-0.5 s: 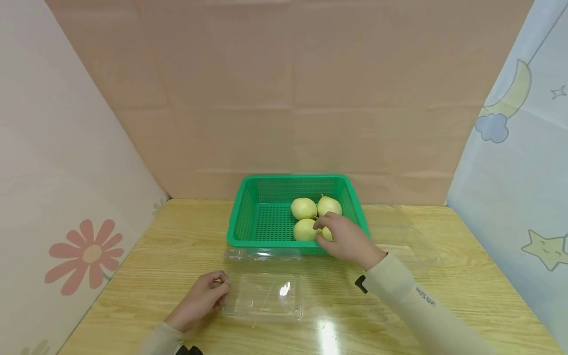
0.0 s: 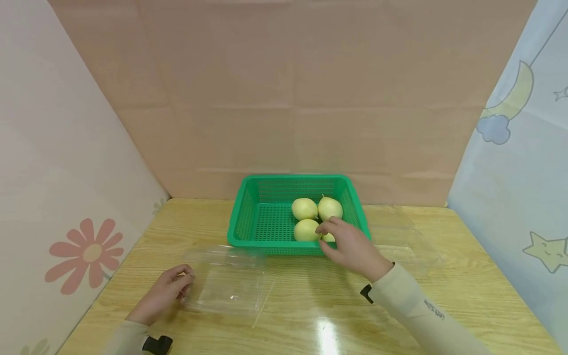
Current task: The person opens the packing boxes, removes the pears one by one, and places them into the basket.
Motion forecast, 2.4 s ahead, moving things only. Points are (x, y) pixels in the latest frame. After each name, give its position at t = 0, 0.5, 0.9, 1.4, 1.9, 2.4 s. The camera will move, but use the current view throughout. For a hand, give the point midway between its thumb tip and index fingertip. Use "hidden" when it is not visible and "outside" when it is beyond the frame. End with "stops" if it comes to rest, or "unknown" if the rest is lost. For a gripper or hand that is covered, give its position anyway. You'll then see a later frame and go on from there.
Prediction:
clear plastic clamshell box: (227, 284) (202, 280) (184, 278) (183, 264) (193, 247) (198, 243)
left hand: (195, 281) (167, 275) (149, 278) (148, 266) (161, 245) (165, 241)
right hand: (323, 242) (328, 244) (332, 244) (334, 250) (337, 257) (345, 256)

